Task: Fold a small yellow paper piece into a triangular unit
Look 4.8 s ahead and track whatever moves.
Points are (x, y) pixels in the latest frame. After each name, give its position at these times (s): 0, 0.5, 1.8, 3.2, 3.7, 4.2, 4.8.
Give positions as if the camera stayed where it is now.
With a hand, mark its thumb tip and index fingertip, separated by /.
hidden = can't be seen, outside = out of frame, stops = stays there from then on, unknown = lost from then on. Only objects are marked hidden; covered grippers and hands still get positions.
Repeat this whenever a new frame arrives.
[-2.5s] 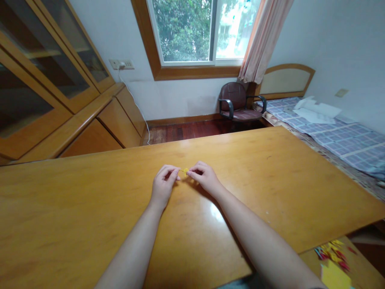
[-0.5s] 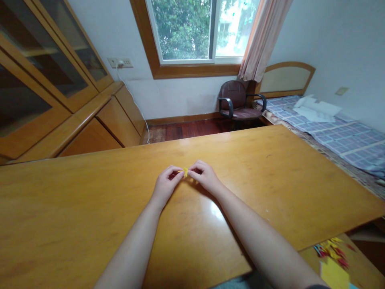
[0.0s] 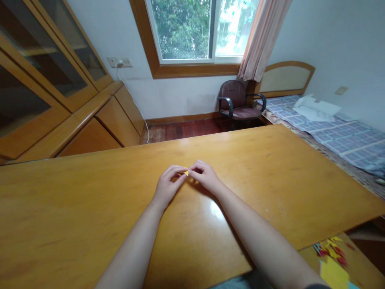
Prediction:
left hand: (186, 176)/(188, 173) (182, 171)/(181, 168) (182, 173)/(181, 171) (184, 174)/(183, 170) (181, 173)/(180, 166) stops

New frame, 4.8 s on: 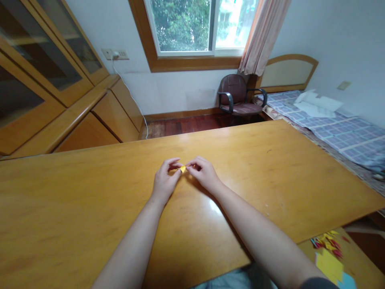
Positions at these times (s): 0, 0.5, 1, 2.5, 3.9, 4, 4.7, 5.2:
left hand: (181, 170)/(179, 160) (181, 170)/(177, 166) (183, 169)/(178, 165) (183, 168)/(173, 167) (182, 169)/(178, 165) (182, 170)/(178, 165) (184, 169)/(174, 166) (183, 167)/(180, 165)

